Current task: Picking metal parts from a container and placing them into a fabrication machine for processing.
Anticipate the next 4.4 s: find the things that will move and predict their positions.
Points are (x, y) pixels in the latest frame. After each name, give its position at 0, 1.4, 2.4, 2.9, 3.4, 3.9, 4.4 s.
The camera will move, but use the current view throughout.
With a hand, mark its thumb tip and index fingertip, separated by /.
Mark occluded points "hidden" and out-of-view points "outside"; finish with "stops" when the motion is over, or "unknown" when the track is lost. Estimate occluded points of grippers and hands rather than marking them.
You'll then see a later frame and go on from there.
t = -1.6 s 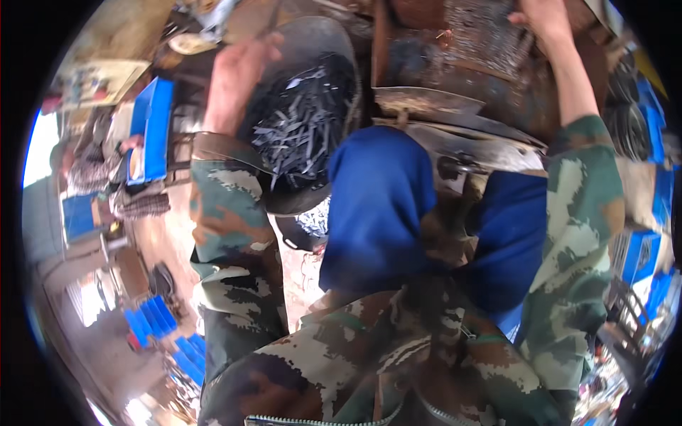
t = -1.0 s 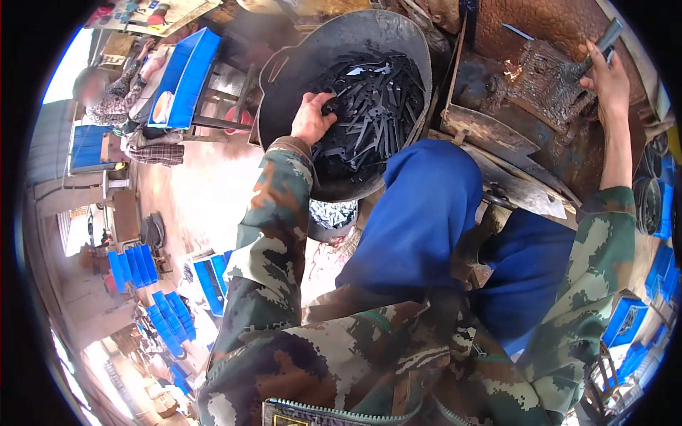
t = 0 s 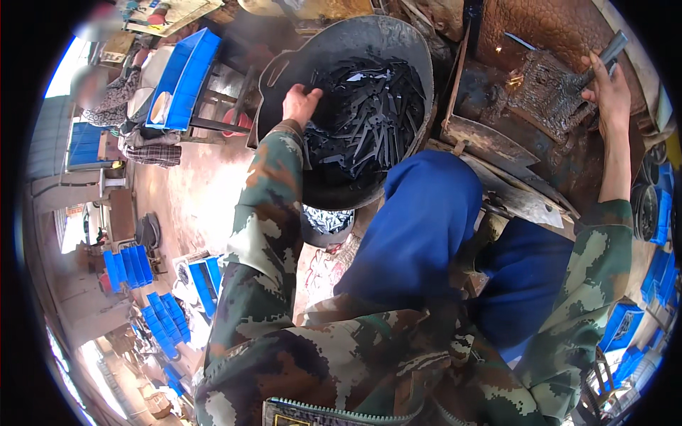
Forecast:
hinged rusty clamp plate with steel lever handle: (556, 92) (564, 97) (572, 87) (551, 82) (559, 91) (546, 91) (551, 94)
bunch of dark metal plier blanks: (313, 85) (350, 118) (653, 105) (604, 78) (621, 83) (637, 91) (635, 84)
left hand: (324, 88)/(313, 86) (352, 128)/(350, 127) (628, 106)/(620, 103) (593, 90)/(589, 96) (609, 99)/(603, 93) (622, 94)/(612, 86) (622, 91)/(613, 87)
right hand: (599, 64)/(594, 57) (601, 64)/(597, 62) (615, 86)/(609, 76) (609, 74)/(607, 67) (620, 88)/(614, 75) (622, 95)/(590, 72) (640, 103)/(604, 75)

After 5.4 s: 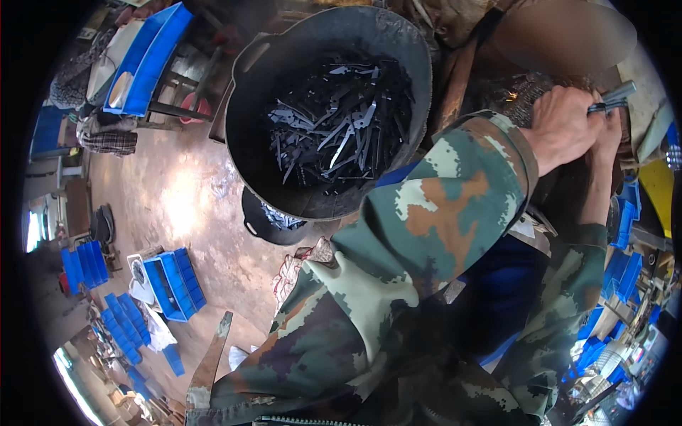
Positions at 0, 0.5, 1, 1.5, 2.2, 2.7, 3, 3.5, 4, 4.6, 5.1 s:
hinged rusty clamp plate with steel lever handle: (531, 98) (534, 96) (548, 181) (527, 172) (527, 172) (527, 172) (527, 172) (527, 172) (528, 169) (559, 153) (552, 117)
bunch of dark metal plier blanks: (605, 106) (614, 118) (582, 112) (530, 121) (568, 112) (532, 126) (532, 116) (526, 125) (518, 86) (596, 111) (572, 77)
dark metal plier blank: (521, 60) (521, 60) hidden hidden (571, 147) (573, 163) (585, 176) (582, 187) (593, 173) (607, 156) (607, 105)
left hand: (591, 114)/(585, 117) (603, 126)/(595, 121) (573, 123)/(563, 113) (519, 122)/(514, 111) (563, 126)/(558, 134) (522, 122)/(521, 115) (516, 115)/(515, 106) (519, 120)/(517, 111) (506, 89)/(495, 84) (586, 117)/(578, 111) (552, 81)/(550, 80)
right hand: (591, 99)/(591, 88) (590, 92)/(589, 90) (544, 205)/(551, 189) (545, 203)/(541, 184) (590, 152)/(582, 144) (596, 168)/(584, 157) (608, 185)/(598, 172) (609, 188)/(598, 180) (522, 235)/(524, 216) (590, 136)/(589, 131) (592, 87)/(588, 86)

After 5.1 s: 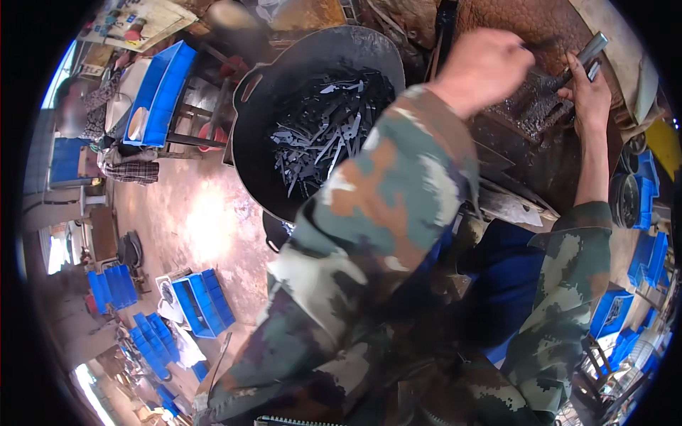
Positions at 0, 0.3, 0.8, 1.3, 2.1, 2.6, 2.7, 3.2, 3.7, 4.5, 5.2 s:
hinged rusty clamp plate with steel lever handle: (541, 98) (529, 94) (532, 93) (529, 93) (530, 93) (529, 95) (530, 95) (531, 95) (529, 100) (524, 92) (545, 114)
bunch of dark metal plier blanks: (538, 46) (348, 41) (355, 72) (324, 92) (316, 124) (319, 104) (322, 101) (478, 48) (537, 55) (575, 57) hidden
left hand: (518, 55)/(518, 56) (354, 53)/(347, 55) (346, 80)/(341, 71) (318, 99)/(330, 103) (320, 133)/(314, 121) (309, 112)/(313, 119) (318, 110)/(324, 112) (474, 69)/(475, 79) (538, 53)/(540, 74) (558, 67)/(557, 82) (539, 44)/(541, 66)

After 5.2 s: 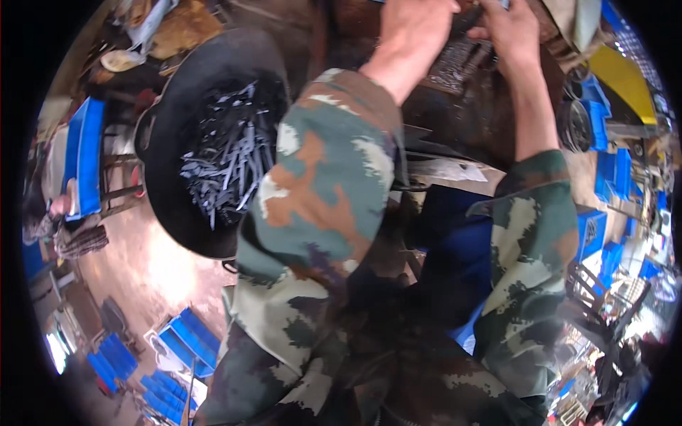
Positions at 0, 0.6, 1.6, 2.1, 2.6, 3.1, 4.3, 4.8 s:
hinged rusty clamp plate with steel lever handle: (458, 59) (448, 51) (440, 49) (433, 45) (439, 85) (441, 120) stops
bunch of dark metal plier blanks: hidden hidden hidden outside outside (417, 55) (415, 57) (416, 64)
dark metal plier blank: hidden hidden hidden outside (509, 91) (488, 124) (503, 104) (511, 119)
dark metal plier blank: hidden hidden hidden hidden hidden hidden (472, 85) (488, 88)
left hand: outside/(440, 6) outside/(441, 4) outside/(437, 2) outside (425, 5)/(419, 15) (402, 65)/(396, 56) (397, 64)/(397, 67) (403, 72)/(406, 67)
right hand: outside outside outside outside (468, 112)/(468, 93) (468, 141)/(457, 124) (494, 75)/(480, 78) (519, 79)/(500, 80)

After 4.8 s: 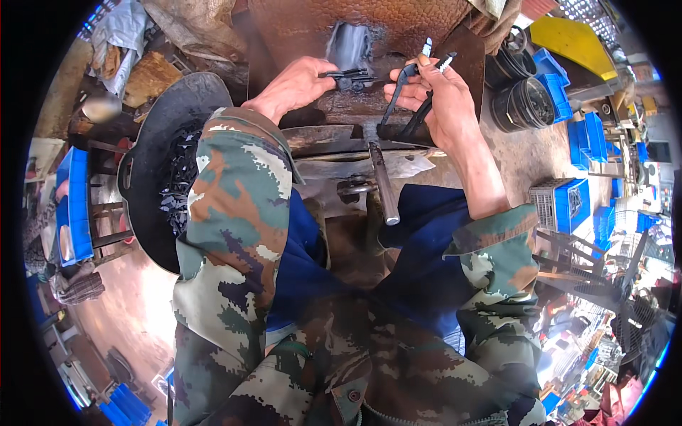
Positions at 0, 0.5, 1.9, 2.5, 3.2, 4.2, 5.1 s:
hinged rusty clamp plate with steel lever handle: (367, 117) (367, 117) (381, 54) (373, 62) (359, 61) (359, 53) (353, 52)
bunch of dark metal plier blanks: (343, 75) (338, 54) (342, 7) (346, 15) (313, 12) (181, 200) (161, 185)
dark metal plier blank: (428, 96) (435, 104) outside outside outside outside outside
dark metal plier blank: (406, 77) (428, 100) outside outside outside outside outside
dark metal plier blank: (358, 80) (306, 26) stops
left hand: (331, 85)/(336, 79) (330, 64)/(322, 63) (338, 23)/(335, 27) (343, 32)/(337, 40) (306, 37)/(303, 38) (181, 208)/(178, 196) (163, 197)/(171, 188)
right hand: (425, 57)/(410, 65) (409, 79)/(406, 87) outside outside outside outside outside

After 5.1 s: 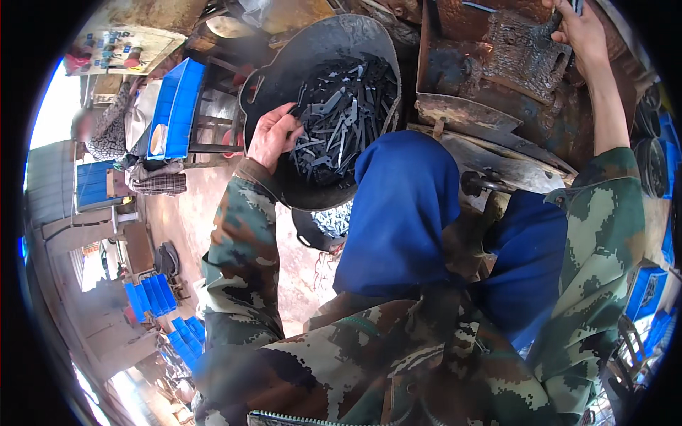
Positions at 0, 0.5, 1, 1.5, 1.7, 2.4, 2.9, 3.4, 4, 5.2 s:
hinged rusty clamp plate with steel lever handle: (530, 51) (534, 55) (528, 57) (549, 71) (542, 62) (553, 67) (549, 67) (545, 64) stops
bunch of dark metal plier blanks: (298, 108) (383, 72) (498, 11) (557, 15) (525, 15) (543, 22) (532, 17) (523, 15) (514, 16) hidden
left hand: (296, 120)/(309, 115) (373, 85)/(385, 86) (497, 14)/(505, 23) (558, 32)/(566, 44) (530, 34)/(534, 41) (546, 42)/(545, 48) (533, 25)/(526, 22) (529, 23)/(526, 26) (527, 22)/(524, 30) (526, 21)/(514, 18)

